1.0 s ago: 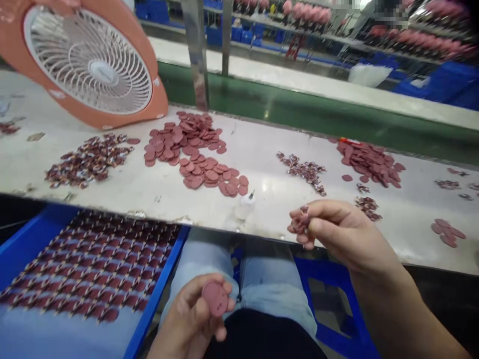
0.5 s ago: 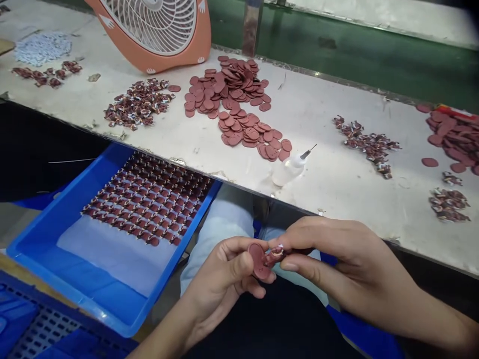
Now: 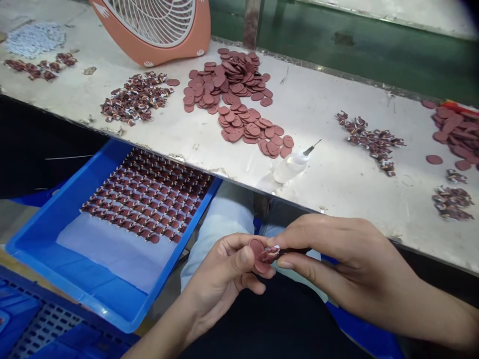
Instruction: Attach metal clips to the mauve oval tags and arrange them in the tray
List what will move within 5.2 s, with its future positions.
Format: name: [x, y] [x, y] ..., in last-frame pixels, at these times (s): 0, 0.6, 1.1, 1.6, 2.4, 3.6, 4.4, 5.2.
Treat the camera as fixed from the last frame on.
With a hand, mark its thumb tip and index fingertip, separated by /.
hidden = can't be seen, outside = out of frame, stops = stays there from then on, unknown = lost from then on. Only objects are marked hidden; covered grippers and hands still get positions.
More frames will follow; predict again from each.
mauve oval tag: [259, 255] [256, 250] [256, 250] [253, 249] [253, 250] [251, 251] [244, 246] [223, 206]
small maroon and silver clip: [271, 253] [265, 249] [265, 250] [259, 251] [267, 267] [259, 264] [247, 247] [212, 220]
left hand: [255, 247]/[266, 258] [250, 241]/[259, 259] [251, 239]/[260, 263] [249, 238]/[256, 260] [254, 257]/[262, 243] [245, 247]/[261, 249] [233, 237]/[252, 245] [220, 221]/[217, 224]
right hand: [283, 262]/[271, 255] [273, 257]/[264, 256] [275, 256]/[265, 257] [270, 258]/[266, 262] unknown

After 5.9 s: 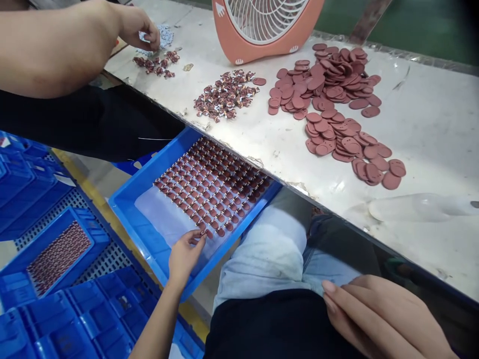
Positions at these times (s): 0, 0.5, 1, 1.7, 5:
glue bottle with needle tip: [418, 207] [418, 207] [418, 207] [453, 225] outside
mauve oval tag: hidden hidden hidden [325, 143] [351, 286]
left hand: [205, 234]/[203, 234] [206, 232]/[205, 230] [207, 228]/[204, 224] [324, 149]/[318, 144] [349, 300]/[355, 272]
right hand: [341, 287]/[322, 289] [334, 281]/[331, 282] [373, 269]/[383, 267] [408, 226]/[422, 211] outside

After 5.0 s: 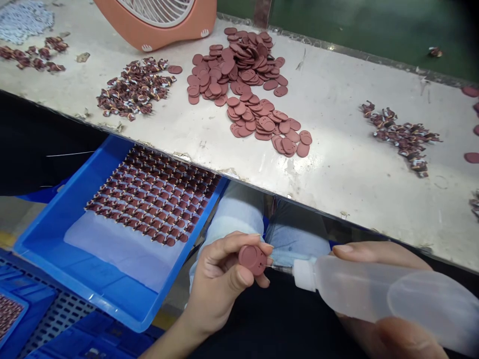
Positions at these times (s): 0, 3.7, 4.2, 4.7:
glue bottle with needle tip: [389, 294] [323, 168] stops
mauve oval tag: [252, 259] hidden [285, 267] [284, 271]
small maroon and silver clip: hidden [431, 181] [324, 262] [303, 268]
right hand: [381, 327]/[347, 255] [425, 183]/[414, 178] [323, 272]/[310, 259] [314, 281]/[302, 280]

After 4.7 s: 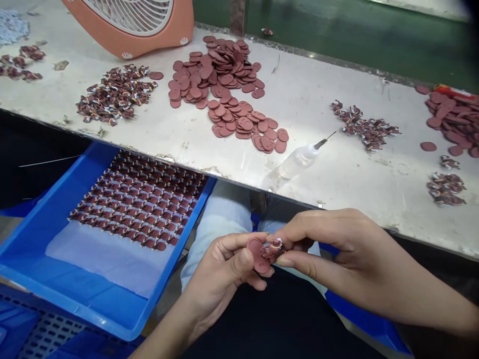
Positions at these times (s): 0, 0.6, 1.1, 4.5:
small maroon and silver clip: [273, 249] [269, 257] [265, 251] [267, 280]
left hand: [255, 249]/[269, 240] [257, 247]/[271, 244] [257, 241]/[269, 248] [255, 266]/[263, 237]
right hand: [283, 261]/[271, 260] [280, 265]/[277, 278] [281, 259]/[275, 278] [282, 287]/[263, 272]

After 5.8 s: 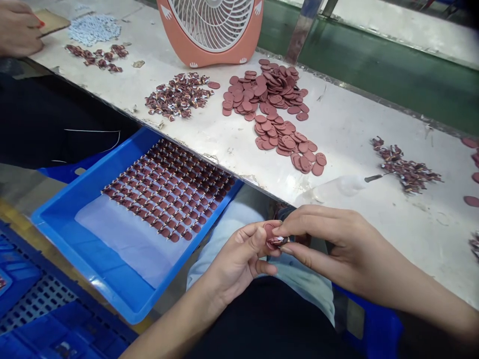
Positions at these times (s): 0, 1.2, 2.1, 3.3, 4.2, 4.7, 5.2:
mauve oval tag: [271, 235] [227, 200] [258, 231] [152, 243] [177, 249] hidden hidden
small maroon and silver clip: [278, 240] [220, 207] [245, 231] [146, 243] [173, 246] hidden hidden
left hand: [266, 226]/[278, 228] [227, 208]/[226, 211] [257, 234]/[251, 235] [150, 246]/[153, 244] [178, 247]/[179, 245] [191, 215]/[187, 208] [181, 231]/[179, 233]
right hand: [289, 243]/[275, 239] [244, 245]/[243, 246] [272, 234]/[248, 219] [279, 226]/[273, 217] [283, 227]/[277, 222] [353, 213]/[399, 196] [335, 207]/[356, 189]

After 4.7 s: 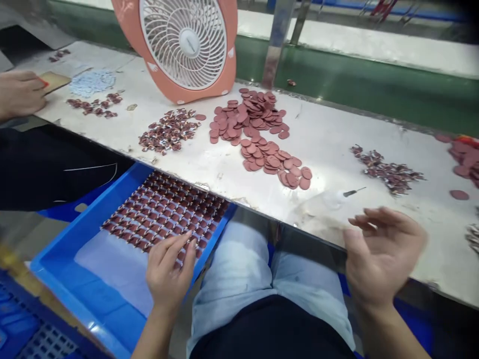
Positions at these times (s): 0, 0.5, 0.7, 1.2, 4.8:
left hand: [193, 242]/[189, 235] [186, 257]/[184, 259] [189, 258]/[185, 258] [169, 259]/[168, 260] [298, 234]/[285, 218]
right hand: [346, 228]/[386, 208] [330, 221]/[348, 201] [333, 221]/[349, 202] unknown

